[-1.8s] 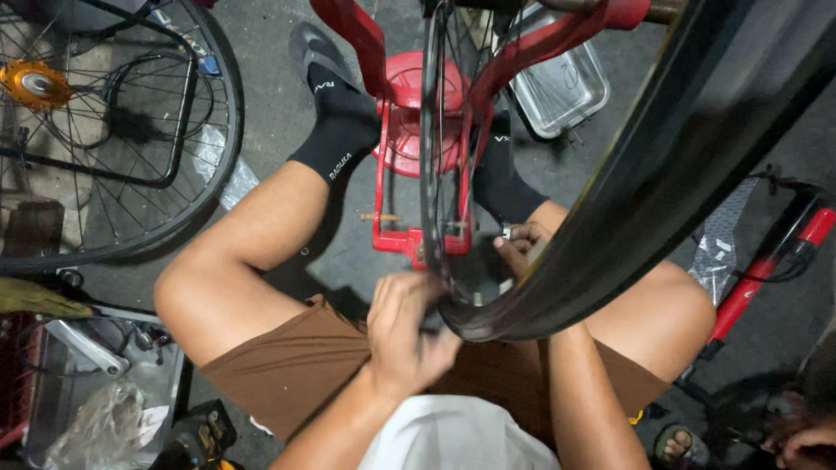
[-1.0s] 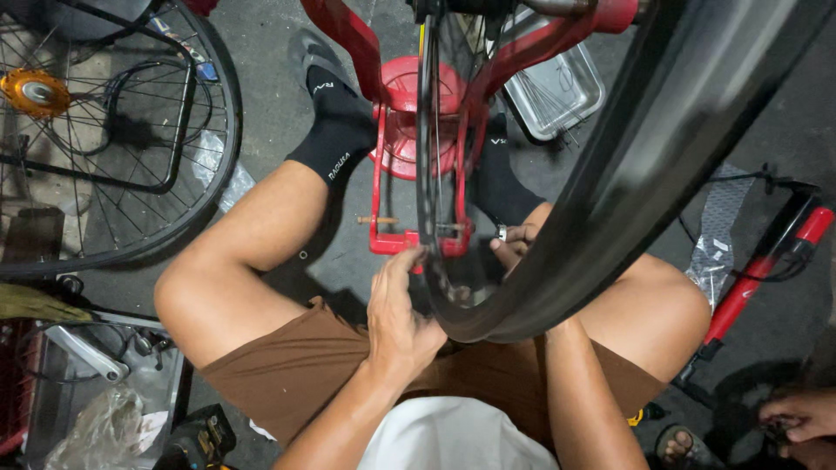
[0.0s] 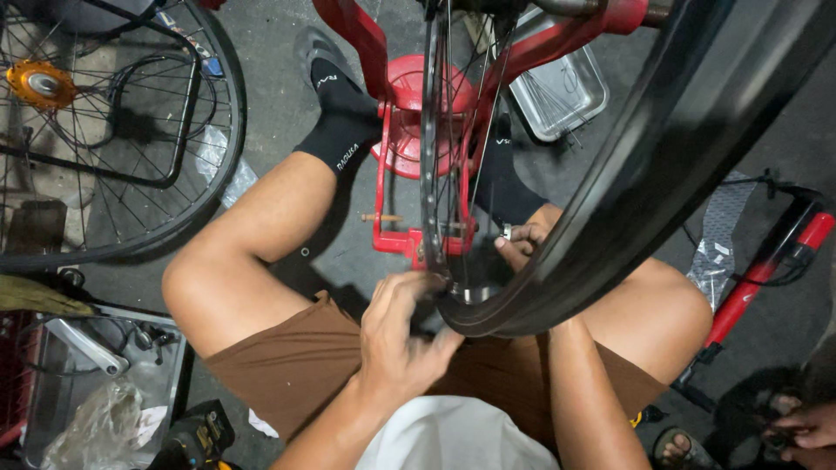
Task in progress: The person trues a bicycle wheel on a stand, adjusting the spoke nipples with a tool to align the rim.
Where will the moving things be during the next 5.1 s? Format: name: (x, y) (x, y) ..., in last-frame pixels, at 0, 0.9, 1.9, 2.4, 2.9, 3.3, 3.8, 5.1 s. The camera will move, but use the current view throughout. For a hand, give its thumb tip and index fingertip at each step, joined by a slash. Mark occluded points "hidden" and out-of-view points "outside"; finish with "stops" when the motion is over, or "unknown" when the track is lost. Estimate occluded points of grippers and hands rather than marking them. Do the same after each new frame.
black bicycle wheel without tire, yellow rim sticker: (624, 183) (616, 186) (601, 183) (581, 183) (605, 185) (604, 188) (604, 189) (621, 192)
small silver spoke wrench: (507, 232) (485, 241) stops
left hand: (463, 319)/(438, 283) (421, 296)/(427, 257) (430, 311)/(435, 281) (420, 287)/(419, 245) (420, 281)/(429, 256) (430, 319)/(436, 271) (420, 297)/(424, 260) (432, 315)/(438, 279)
right hand: (500, 240)/(511, 238) (479, 248)/(490, 249) (478, 254)/(489, 250) (481, 253)/(494, 247) (483, 256)/(494, 255) (483, 257)/(499, 260) (483, 255)/(496, 256) (481, 252)/(491, 251)

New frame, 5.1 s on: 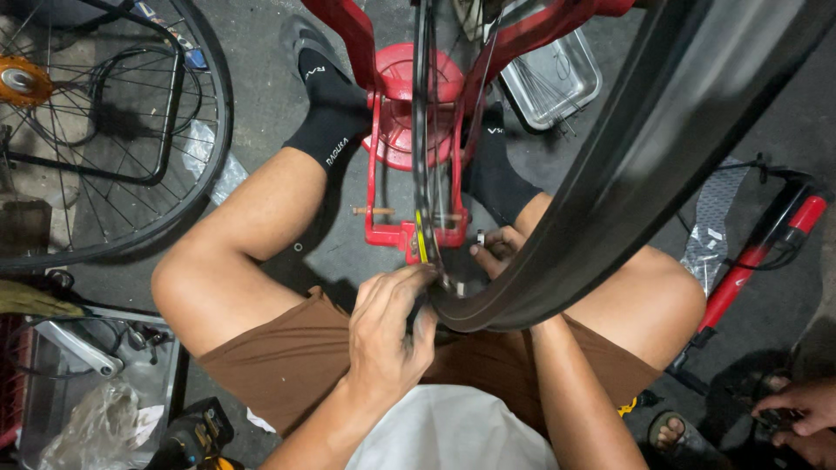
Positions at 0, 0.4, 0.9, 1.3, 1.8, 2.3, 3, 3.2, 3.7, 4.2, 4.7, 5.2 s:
black bicycle wheel without tire, yellow rim sticker: (611, 180) (620, 180) (595, 181) (595, 180) (605, 180) (614, 179) (621, 182) (622, 180) (621, 183) (625, 181) (615, 181) (565, 173)
small silver spoke wrench: (479, 238) (478, 237) (477, 241) (476, 241) (475, 241) (475, 241) (475, 242) (475, 243) (475, 243) (475, 241) (457, 218) (422, 197)
left hand: (424, 309)/(430, 272) (421, 302)/(429, 269) (429, 321)/(433, 287) (427, 313)/(423, 274) (421, 309)/(428, 278) (419, 303)/(425, 262) (423, 311)/(426, 273) (424, 313)/(427, 275) (425, 316)/(427, 284) (420, 307)/(430, 273) (448, 282)/(406, 212) (442, 247)/(410, 201)
right hand: (474, 245)/(484, 244) (472, 247)/(483, 247) (470, 250)/(481, 246) (472, 250)/(484, 246) (471, 251)/(482, 247) (469, 252)/(480, 247) (469, 250)/(479, 245) (470, 253)/(479, 247) (469, 253)/(479, 247) (472, 254)/(483, 247) (455, 222)/(457, 202) (419, 207)/(423, 197)

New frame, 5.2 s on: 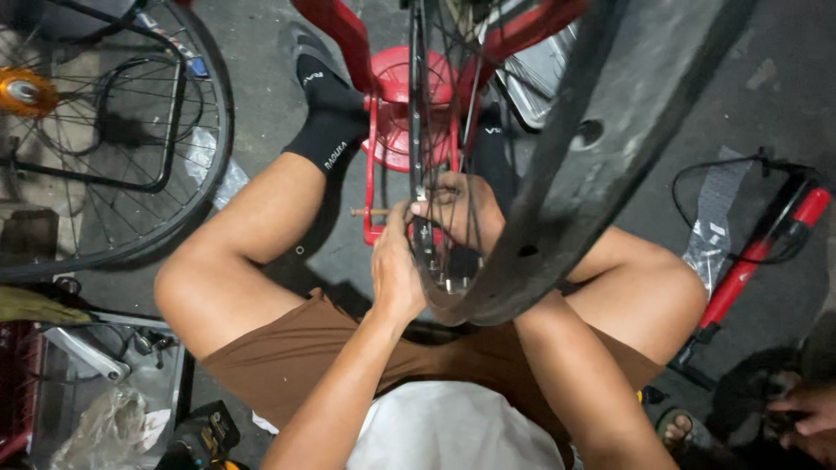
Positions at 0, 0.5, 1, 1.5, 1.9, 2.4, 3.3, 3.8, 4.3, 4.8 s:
black bicycle wheel without tire, yellow rim sticker: (564, 172) (578, 170) (594, 172) (617, 173) (595, 174) (562, 169) (617, 179) (633, 176) (621, 169) (621, 170)
small silver spoke wrench: (422, 196) (424, 200) (423, 200) (420, 211) (420, 208) (414, 202) (501, 193) (498, 216) (494, 224) (494, 225)
left hand: (441, 246)/(409, 200) (435, 244)/(401, 196) (434, 246)/(387, 195) (420, 263)/(386, 199) (434, 212)/(421, 197) (429, 204)/(408, 207) (419, 302)/(421, 266) (415, 286)/(406, 241) (419, 304)/(414, 252) (444, 353)/(417, 300)
right hand: (419, 206)/(423, 196) (419, 212)/(424, 202) (421, 215)/(441, 208) (423, 217)/(414, 209) (428, 224)/(426, 215) (428, 215)/(424, 209) (503, 199)/(505, 200) (493, 228)/(500, 227) (488, 233)/(496, 230) (486, 234)/(496, 233)

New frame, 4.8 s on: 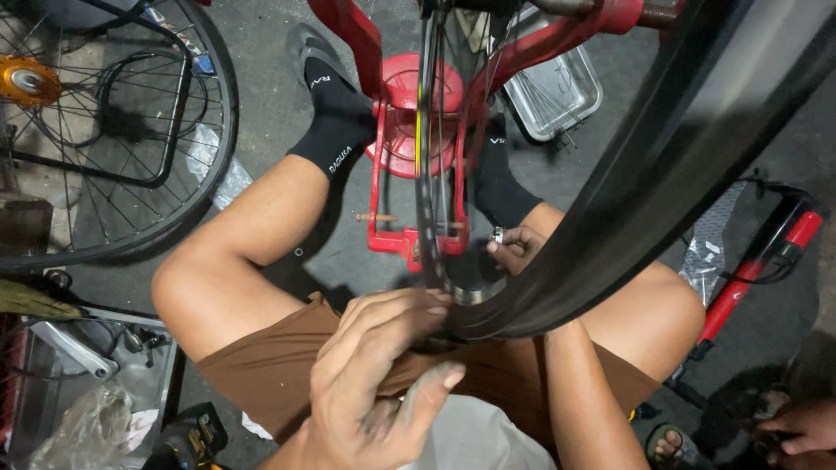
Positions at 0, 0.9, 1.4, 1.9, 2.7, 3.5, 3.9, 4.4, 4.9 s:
black bicycle wheel without tire, yellow rim sticker: (635, 183) (633, 184) (635, 181) (605, 191) (612, 193) (625, 192) (625, 191) (629, 191) (636, 191)
small silver spoke wrench: (498, 235) (496, 235) (495, 237) (491, 236) (492, 239) (489, 244) stops
left hand: (456, 364)/(430, 310) (475, 346)/(452, 289) (496, 353)/(468, 290) (419, 283)/(410, 244) (425, 313)/(425, 273) (427, 318)/(427, 281) (427, 321)/(429, 285) stops
right hand: (490, 244)/(499, 243) (490, 244)/(497, 243) (490, 246)/(496, 244) (485, 242)/(496, 242) (486, 247)/(495, 248) (483, 250)/(494, 252) stops

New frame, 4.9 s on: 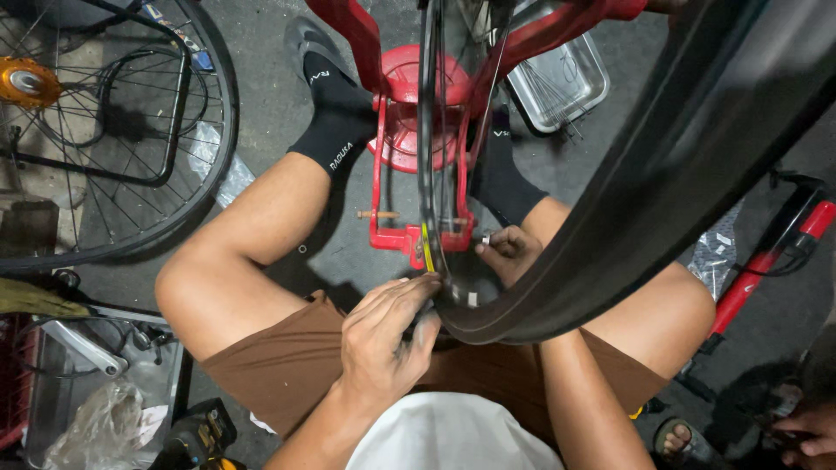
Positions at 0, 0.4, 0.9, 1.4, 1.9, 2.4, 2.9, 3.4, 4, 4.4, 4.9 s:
left hand: (427, 311)/(429, 282) (446, 339)/(432, 312) (421, 305)/(423, 266) (425, 311)/(429, 275) (426, 310)/(431, 277) (430, 316)/(432, 283) (436, 321)/(435, 288) (441, 325)/(433, 296) (450, 329)/(438, 304) (424, 302)/(425, 267) (428, 308)/(432, 272)

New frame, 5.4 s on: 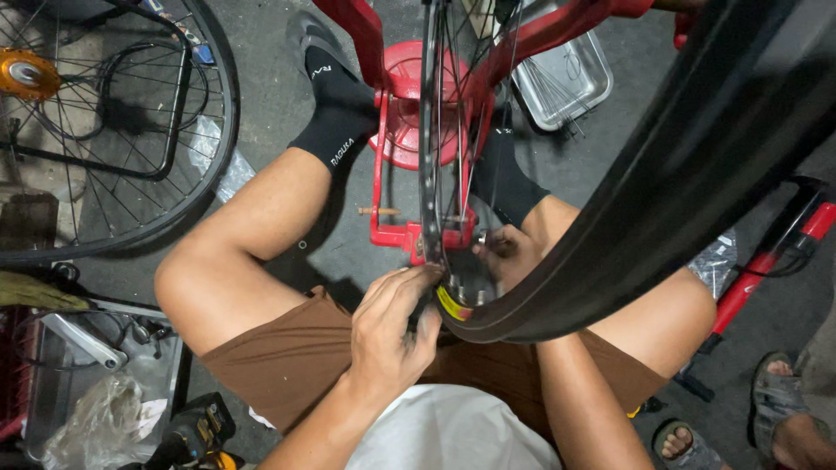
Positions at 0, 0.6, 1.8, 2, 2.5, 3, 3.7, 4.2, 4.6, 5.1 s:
black bicycle wheel without tire, yellow rim sticker: (653, 180) (663, 183) (674, 182) (670, 180) (646, 173) (672, 177) (644, 173) (642, 174) (648, 172) (653, 166)
small silver spoke wrench: (482, 238) (502, 231) (428, 196) (428, 200) (428, 210) (455, 204) (481, 209) (483, 215) stops
left hand: (429, 307)/(432, 272) (427, 310)/(430, 273) (447, 248)/(414, 199) (447, 253)/(399, 196) (451, 275)/(395, 200) (468, 311)/(429, 265) (452, 292)/(428, 254) (462, 304)/(434, 272) stops
right hand: (477, 248)/(484, 243) (492, 240)/(501, 233) (420, 209)/(431, 188) (419, 212)/(430, 197) (433, 214)/(428, 206) (450, 210)/(456, 207) (477, 222)/(481, 219) (477, 227)/(479, 207) (481, 226)/(480, 210) (481, 230)/(482, 214)

